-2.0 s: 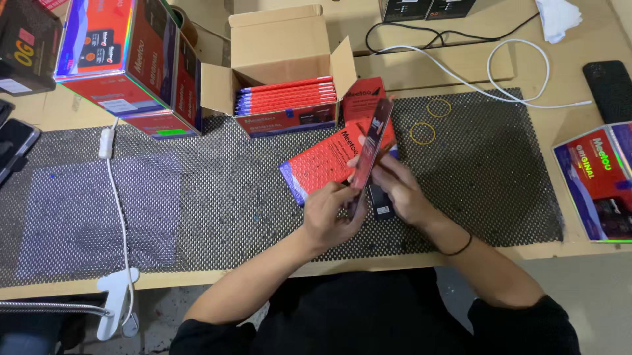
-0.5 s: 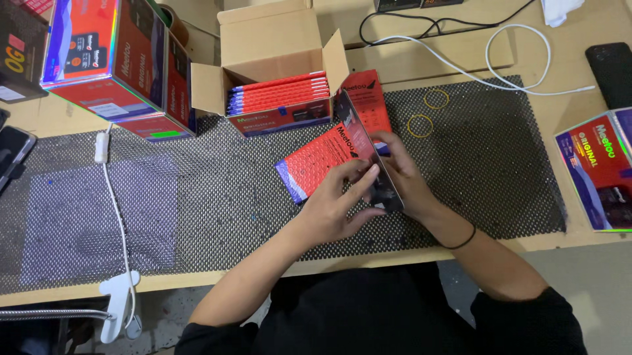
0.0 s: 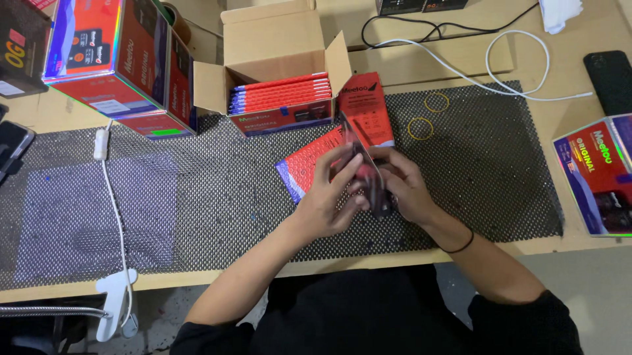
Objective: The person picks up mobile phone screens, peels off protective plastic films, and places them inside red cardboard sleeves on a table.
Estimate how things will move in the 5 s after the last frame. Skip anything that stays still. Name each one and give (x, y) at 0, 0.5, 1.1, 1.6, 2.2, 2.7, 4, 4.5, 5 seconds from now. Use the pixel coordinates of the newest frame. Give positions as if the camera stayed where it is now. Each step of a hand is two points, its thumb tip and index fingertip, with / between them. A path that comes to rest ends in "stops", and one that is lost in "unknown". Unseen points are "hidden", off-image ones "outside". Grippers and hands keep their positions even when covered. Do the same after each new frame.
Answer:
phone screen with orange flex cable: (361, 161) (353, 161) (351, 161) (345, 150) (322, 162) (351, 184) (380, 178) (302, 124) (294, 125)
left hand: (365, 197)/(362, 156) (351, 191)/(345, 145) (351, 192)/(345, 146) (333, 190)/(338, 153) (297, 155)/(319, 142) (321, 148)/(345, 140) (366, 187)/(371, 155) (326, 160)/(273, 117) (317, 158)/(262, 124)
right hand: (375, 173)/(363, 154) (359, 185)/(353, 153) (359, 189)/(351, 167) (342, 202)/(341, 176) (335, 211)/(327, 173) (351, 210)/(349, 183) (407, 139)/(402, 136) (394, 184)/(364, 163) (381, 208)/(375, 189)

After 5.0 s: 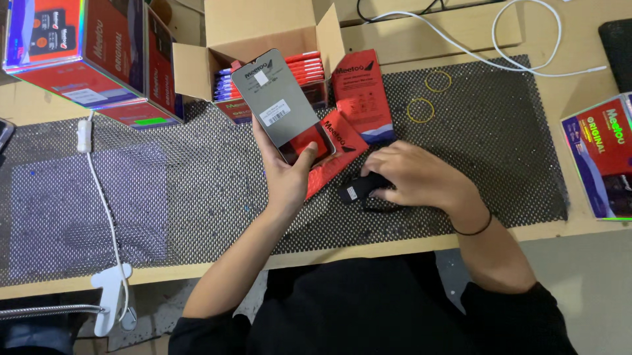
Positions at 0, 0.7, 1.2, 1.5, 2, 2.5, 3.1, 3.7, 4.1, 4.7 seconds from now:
phone screen with orange flex cable: (282, 109) (292, 114) (304, 116) (306, 117) (328, 121) (321, 118) (319, 118) (316, 116) (320, 123) (356, 144)
black barcode scanner: (367, 185) (387, 159) (403, 123) (406, 121) (447, 144) (414, 198) (406, 200) (403, 197) (379, 167) (393, 179)
left hand: (309, 145)/(248, 110) (310, 147)/(261, 108) (325, 149)/(274, 107) (328, 150)/(279, 108) (341, 158)/(306, 112) (334, 152)/(300, 109) (334, 151)/(299, 106) (329, 149)/(292, 106) (326, 146)/(304, 111) (350, 164)/(344, 145)
right hand: (378, 196)/(371, 176) (393, 162)/(387, 141) (399, 140)/(407, 101) (414, 125)/(398, 98) (421, 148)/(478, 112) (395, 200)/(461, 205) (393, 211)/(431, 208) (394, 211)/(431, 201) (382, 182)/(368, 141) (384, 165)/(386, 128)

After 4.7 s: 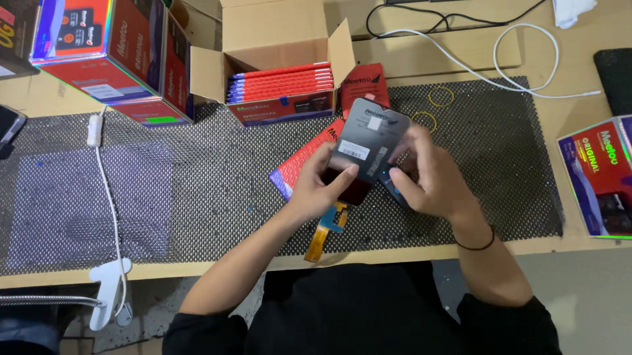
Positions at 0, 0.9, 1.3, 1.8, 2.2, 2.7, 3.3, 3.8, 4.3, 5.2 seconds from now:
phone screen with orange flex cable: (363, 150) (422, 113) (417, 113) (442, 104) (435, 110) (441, 110) (394, 127) hidden hidden hidden
red Meetoo sleeve: (308, 161) (330, 166) (330, 169) (338, 156) (339, 156) (339, 157) (338, 157) (354, 146) (325, 130) (287, 61)
left hand: (357, 168)/(352, 150) (355, 189)/(330, 130) (353, 202)/(335, 137) (361, 182)/(346, 124) (365, 181)/(345, 126) (367, 183)/(349, 127) (364, 181)/(351, 127) (357, 169)/(335, 114) (292, 140)/(297, 126) (293, 78)/(285, 83)
right hand: (390, 172)/(393, 136) (456, 108)/(494, 89) (452, 106)/(482, 89) (480, 97)/(514, 85) (471, 102)/(502, 82) (472, 106)/(509, 84) (432, 130)/(435, 100) (378, 153)/(378, 123) (397, 150)/(408, 119) (406, 152)/(393, 139)

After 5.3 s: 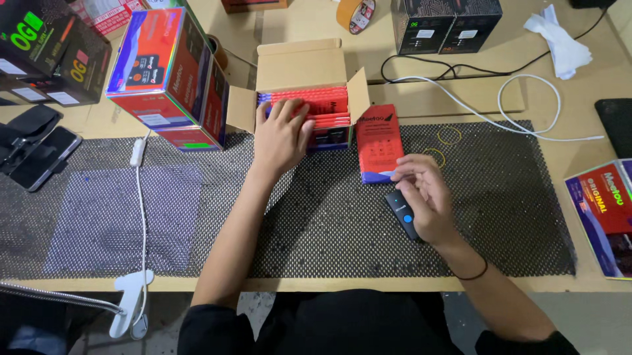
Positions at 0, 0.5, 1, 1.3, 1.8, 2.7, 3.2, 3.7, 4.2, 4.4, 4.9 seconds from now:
red Meetoo sleeve: (379, 144) (380, 142) (415, 114) (384, 133) (372, 174) (348, 162) (318, 174) (328, 173) stops
black phone screen: hidden hidden hidden hidden (391, 172) (417, 149) (408, 176) (356, 178) (338, 183) (338, 194) (339, 194)
clear printed protective film: hidden hidden hidden hidden hidden (417, 149) (408, 176) (356, 178) (338, 183) (338, 194) (339, 194)
left hand: (312, 121)/(309, 114) (315, 139)/(309, 116) (315, 141)/(309, 117) (354, 168)/(334, 124) (374, 211)/(363, 142) (348, 193)/(358, 140) (368, 194)/(366, 162) (346, 170)/(345, 159) (335, 154)/(329, 137) (343, 154)/(342, 138) (340, 152)/(343, 146)
right hand: (406, 182)/(399, 169) (392, 169)/(407, 156) (435, 143)/(443, 130) (404, 166)/(413, 153) (362, 212)/(371, 188) (435, 141)/(431, 151) (446, 149)/(443, 159) (369, 197)/(368, 178) (346, 234)/(340, 238) (344, 242)/(341, 248) (348, 237)/(351, 248)

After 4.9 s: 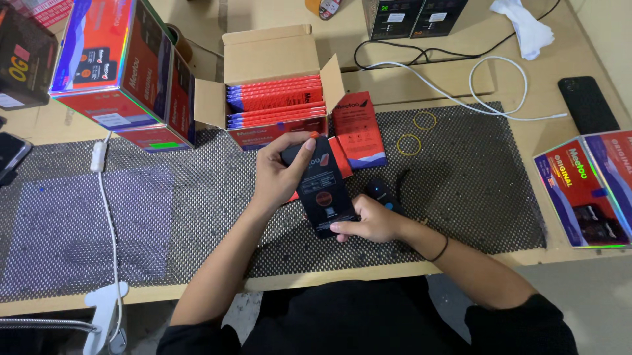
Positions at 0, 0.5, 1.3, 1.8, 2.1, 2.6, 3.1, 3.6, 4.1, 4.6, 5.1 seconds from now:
black phone screen: (320, 186) (323, 192) (341, 152) (357, 144) (353, 149) (356, 162) (356, 159) (359, 149) (336, 180) (345, 193) (330, 195)
clear printed protective film: (320, 186) (323, 192) (332, 194) (318, 184) (312, 184) (316, 191) (314, 195) (359, 163) (336, 180) (345, 193) (325, 193)
left hand: (317, 143)/(320, 136) (316, 144)/(318, 143) (330, 210)/(325, 213) (290, 196)/(278, 190) (280, 192)/(270, 183) (273, 209)/(267, 197) (272, 219)/(266, 206) (302, 190)/(266, 159) (323, 229)/(336, 222) (328, 240)/(325, 215) (336, 238)/(327, 220)
right hand: (331, 229)/(335, 240) (330, 230)/(344, 238) (340, 196)/(358, 221) (344, 199)/(363, 213) (333, 198)/(362, 210) (337, 214)/(374, 217) (339, 211)/(373, 216) (341, 206)/(351, 204) (334, 223)/(338, 238) (362, 166)/(364, 145) (338, 193)/(338, 191)

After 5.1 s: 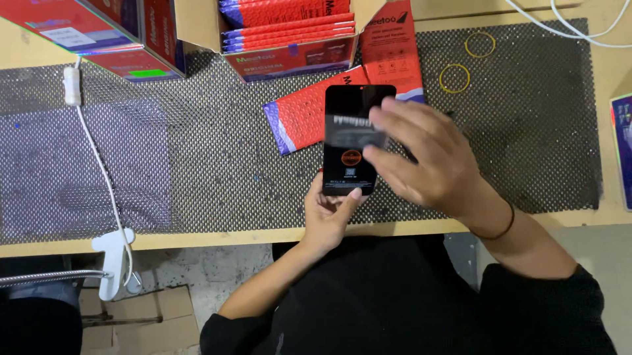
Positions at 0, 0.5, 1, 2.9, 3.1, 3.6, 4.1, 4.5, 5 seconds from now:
black phone screen: (354, 140) (344, 131) (343, 136) (337, 126) (332, 124) (366, 132) (343, 127) (340, 121) (366, 135)
clear printed protective film: (354, 143) (408, 183) (407, 186) (324, 215) (324, 214) (366, 179) (343, 127) (340, 121) (366, 135)
left hand: (358, 192)/(347, 170) (354, 188)/(342, 169) (353, 193)/(339, 169) (332, 193)/(325, 160) (333, 191)/(331, 163) (337, 186)/(345, 167) (327, 177)/(333, 159) (323, 176)/(324, 153) (336, 182)/(341, 160)
right hand: (370, 142)/(372, 141) (474, 164)/(474, 159) (470, 165)/(470, 161) (282, 290)/(284, 284) (284, 292)/(285, 284) (383, 176)/(392, 176) (441, 25)/(446, 33) (355, 180)/(342, 175) (425, 81)/(406, 52)

